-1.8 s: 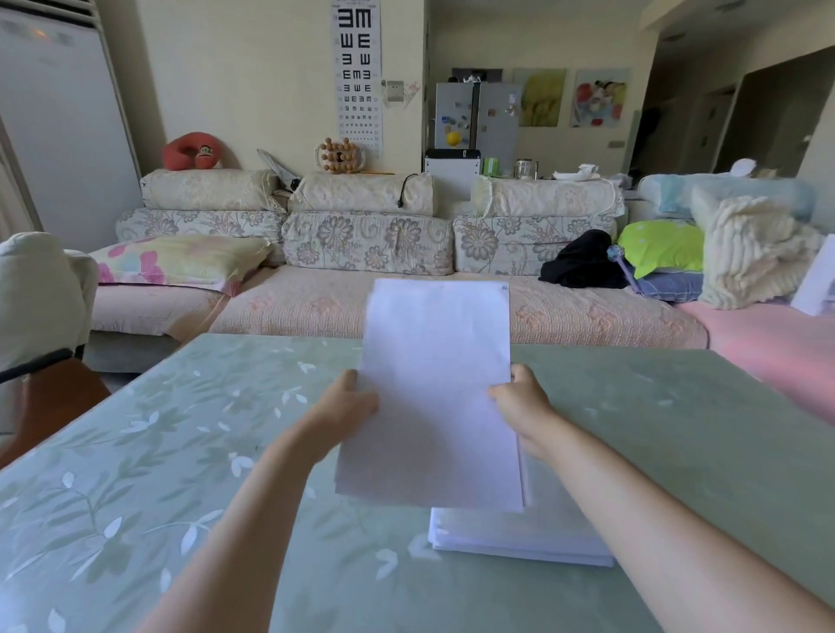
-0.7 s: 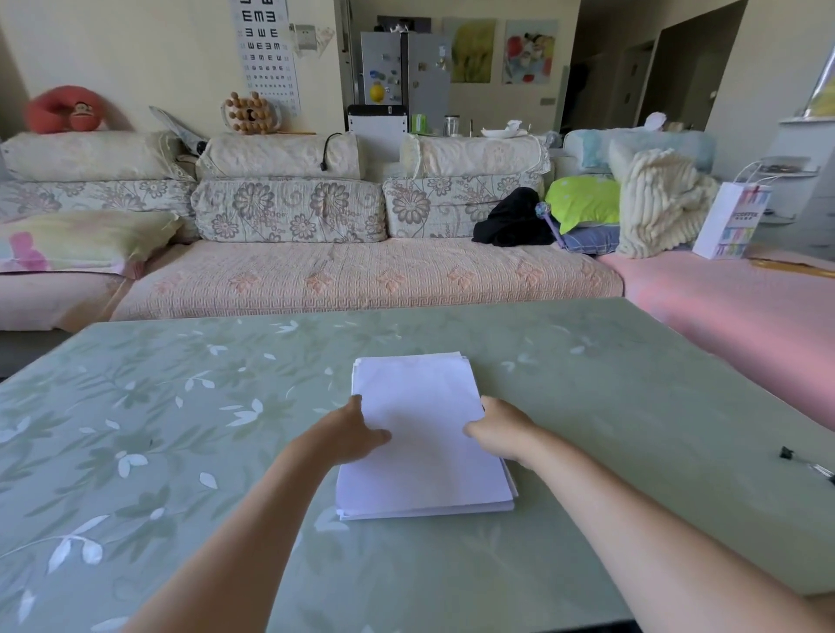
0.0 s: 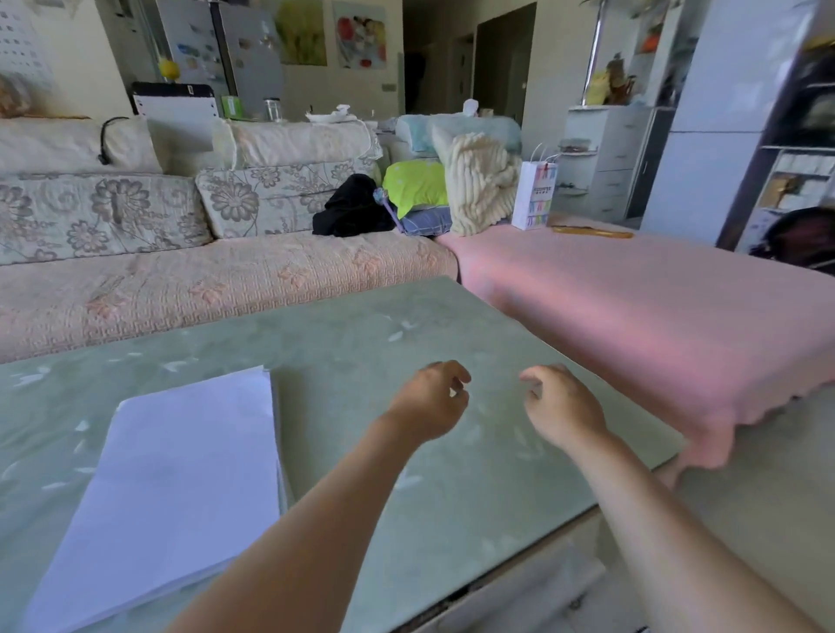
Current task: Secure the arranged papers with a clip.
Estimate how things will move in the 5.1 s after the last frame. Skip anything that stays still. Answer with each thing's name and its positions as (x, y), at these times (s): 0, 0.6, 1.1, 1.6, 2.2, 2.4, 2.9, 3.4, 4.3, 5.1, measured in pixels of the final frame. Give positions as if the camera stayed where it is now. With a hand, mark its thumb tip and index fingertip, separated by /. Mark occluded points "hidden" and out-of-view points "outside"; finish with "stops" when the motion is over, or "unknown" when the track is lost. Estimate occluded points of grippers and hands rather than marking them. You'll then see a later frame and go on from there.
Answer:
black binder clip: (543, 406) (555, 406) (396, 375) (194, 478) (164, 498) (164, 498) (164, 498) (164, 498) (164, 498) hidden
black binder clip: (572, 413) (582, 404) (438, 373) (202, 433) (63, 439) (33, 448) (51, 460) (48, 455) (65, 450) (69, 455)
left hand: (462, 391)/(468, 381) (551, 406)/(551, 397) (394, 376)/(392, 384) (206, 477)/(215, 460) (116, 428)/(120, 426) (101, 435)/(110, 431) (127, 452)/(117, 443) (113, 446)/(110, 436) (116, 438)/(113, 431) (100, 427)/(139, 428)
right hand: (534, 392)/(519, 377) (589, 419)/(584, 426) (441, 370)/(439, 389) (233, 433)/(222, 421) (135, 429)/(144, 434) (109, 425)/(117, 437) (128, 448)/(126, 452) (128, 432)/(119, 442) (136, 445)/(133, 455) (131, 438)/(122, 461)

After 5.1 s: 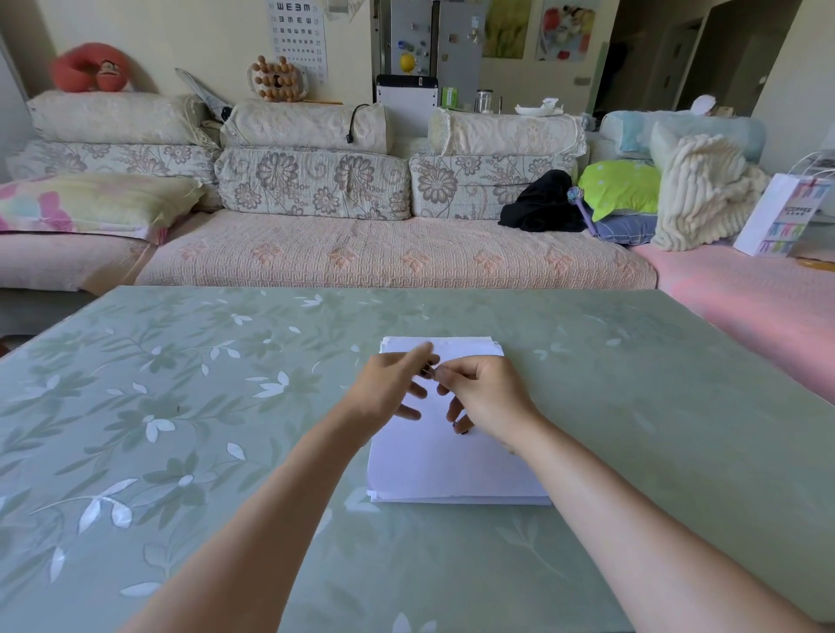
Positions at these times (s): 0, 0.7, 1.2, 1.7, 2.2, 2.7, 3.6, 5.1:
black binder clip: hidden hidden (439, 363) (416, 370) (415, 369) (423, 370) (430, 359) (307, 404)
black binder clip: (428, 369) (355, 387) (311, 398) stops
left hand: (423, 353)/(440, 363) (332, 393)/(329, 372) (443, 370)/(444, 360) (437, 370)/(435, 372) (432, 372)/(439, 370) (431, 371)/(437, 371) (417, 359)/(415, 350) (261, 402)/(288, 388)
right hand: (437, 369)/(431, 386) (469, 431)/(480, 437) (446, 364)/(444, 361) (441, 365)/(434, 378) (443, 368)/(437, 377) (444, 367)/(436, 375) (453, 368)/(448, 372) (312, 400)/(311, 401)

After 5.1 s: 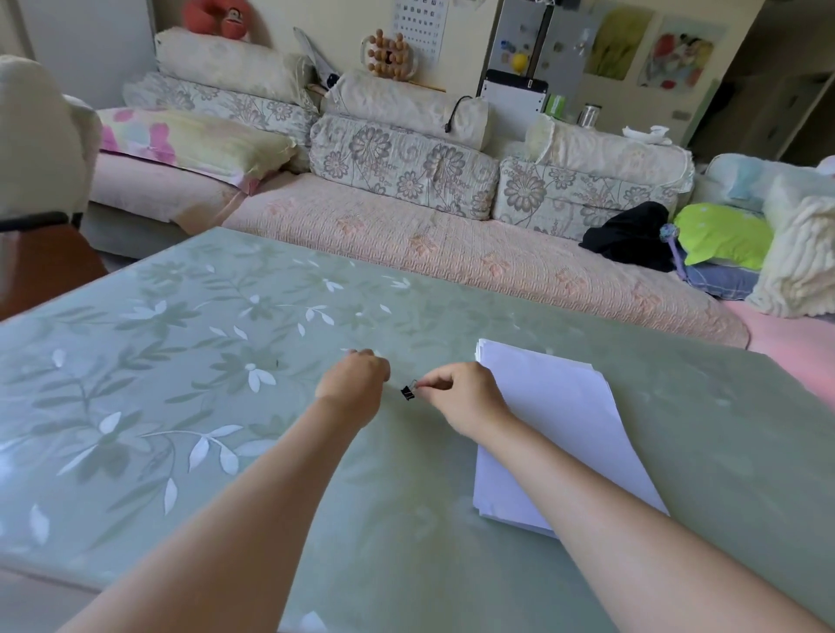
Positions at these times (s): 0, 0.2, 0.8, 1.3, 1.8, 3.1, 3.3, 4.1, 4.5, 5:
stack of white papers: (558, 428) (558, 428) (558, 428) (573, 435) (575, 431) (557, 421) (560, 427) (582, 349) (605, 360) (601, 359)
black binder clip: (408, 392) (395, 390) stops
left hand: (362, 378)/(387, 369) (369, 377)/(387, 364) (528, 443)/(520, 434) (532, 542)/(542, 474) (532, 485)/(545, 453) (527, 416)/(520, 439) (516, 433)/(514, 420) (551, 370)/(548, 328) (604, 338)/(559, 290) (589, 326)/(560, 285)
right hand: (418, 390)/(416, 390) (406, 392)/(402, 392) (533, 468)/(536, 440) (564, 508)/(550, 475) (542, 522)/(545, 470) (587, 513)/(554, 485) (560, 513)/(541, 471) (649, 383)/(664, 361) (667, 373)/(698, 340) (685, 361)/(694, 331)

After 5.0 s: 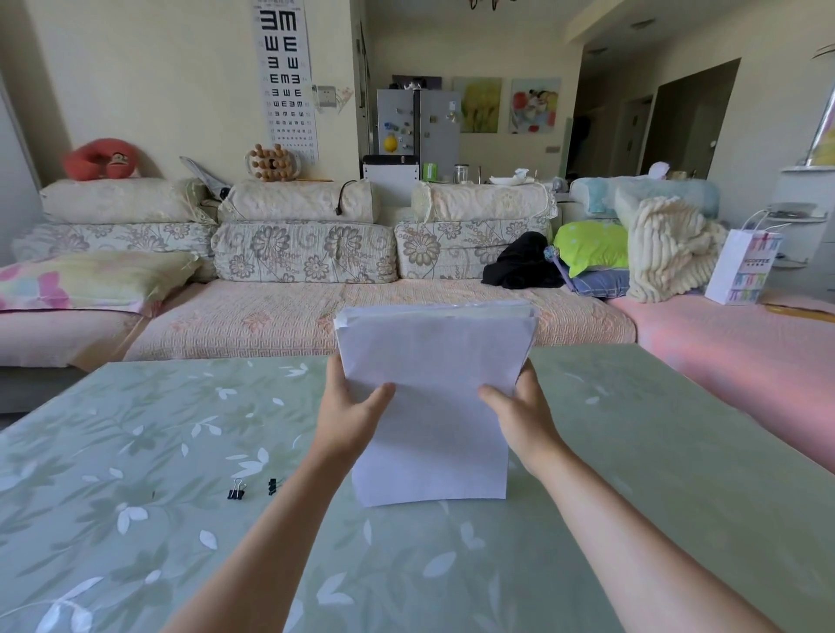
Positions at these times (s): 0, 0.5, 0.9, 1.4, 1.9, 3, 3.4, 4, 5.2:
stack of white papers: (433, 405) (406, 395) (408, 416) (417, 434) (415, 431) (409, 437) (414, 432) (421, 376) (435, 407)
left hand: (392, 386)/(368, 355) (380, 354)/(374, 334) (366, 402)/(370, 368) (334, 378)/(321, 372) (325, 351)/(314, 349) (444, 387)/(444, 356) (456, 388)/(475, 341) (390, 351)/(381, 335) (367, 295)/(365, 288)
right hand: (482, 391)/(490, 363) (487, 358)/(520, 282) (490, 380)/(486, 364) (485, 440)/(490, 408) (502, 419)/(492, 389) (502, 413)/(487, 398) (503, 414)/(491, 388) (473, 399)/(525, 372) (482, 394)/(492, 356)

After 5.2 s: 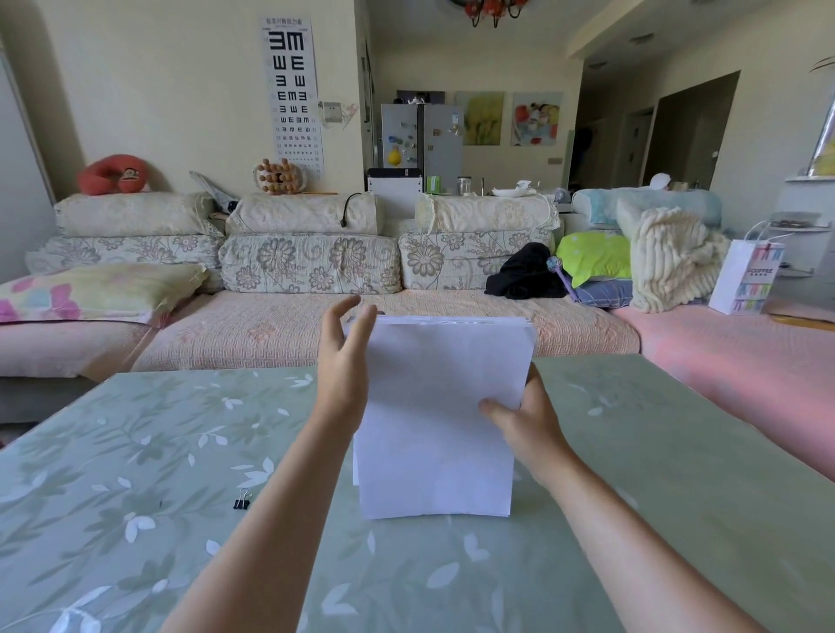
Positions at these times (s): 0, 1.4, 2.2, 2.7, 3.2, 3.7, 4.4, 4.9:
stack of white papers: (438, 418) (442, 417) (437, 416) (412, 410) (428, 442) (421, 445) (421, 441) (419, 438)
black binder clip: (280, 494) (280, 494) (280, 494) (280, 494) (280, 494) hidden hidden (404, 532)
left hand: (372, 309)/(370, 301) (375, 340)/(378, 322) (397, 414)/(392, 382) (406, 376)/(404, 346) (328, 430)/(332, 408) (324, 374)/(329, 398) (269, 505)/(300, 493) (403, 551)/(418, 546)
right hand: (484, 405)/(494, 368) (486, 395)/(482, 376) (486, 405)/(482, 377) (489, 373)/(528, 288) (498, 419)/(498, 398) (498, 434)/(499, 401) (503, 431)/(497, 408) (496, 428)/(492, 406)

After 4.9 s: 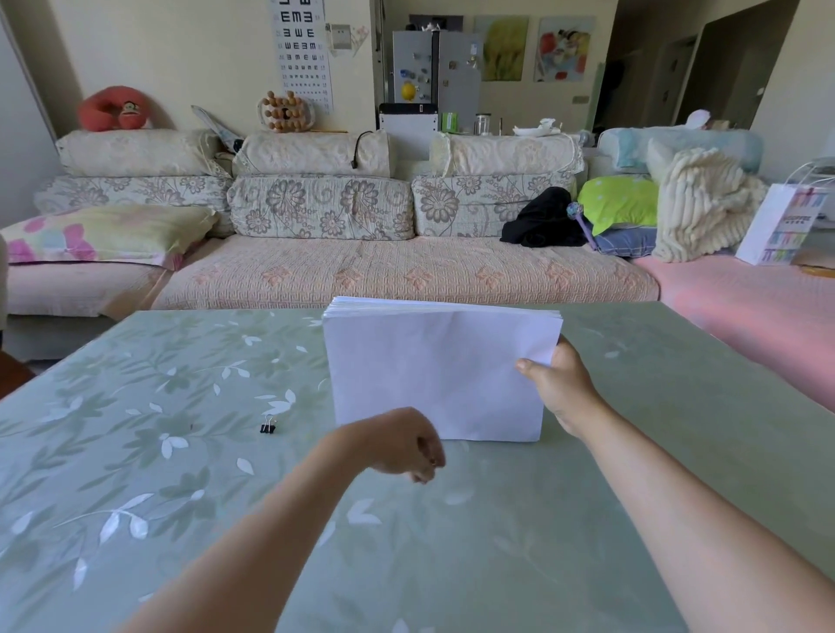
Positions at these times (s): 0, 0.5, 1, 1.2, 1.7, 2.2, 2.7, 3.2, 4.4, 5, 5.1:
black binder clip: (425, 457) (471, 467) (471, 467) (471, 467) (471, 467) (471, 467) (471, 467) (472, 467) (557, 299) (536, 307) (534, 307)
left hand: (425, 472)/(439, 469) (433, 361)/(453, 332) (363, 352)/(362, 336) (354, 317)/(356, 324) (499, 330)/(501, 312) (521, 325)/(518, 304) (533, 315)/(525, 300) (528, 312)/(523, 298) stops
right hand: (518, 364)/(515, 343) (524, 367)/(515, 343) (524, 365)/(527, 333) (521, 368)/(516, 343) (525, 369)/(516, 332) (538, 326)/(539, 316) (566, 350)/(573, 366) (468, 467)/(476, 462) (557, 308)/(559, 278) (544, 307)/(533, 300) (542, 305)/(533, 300)

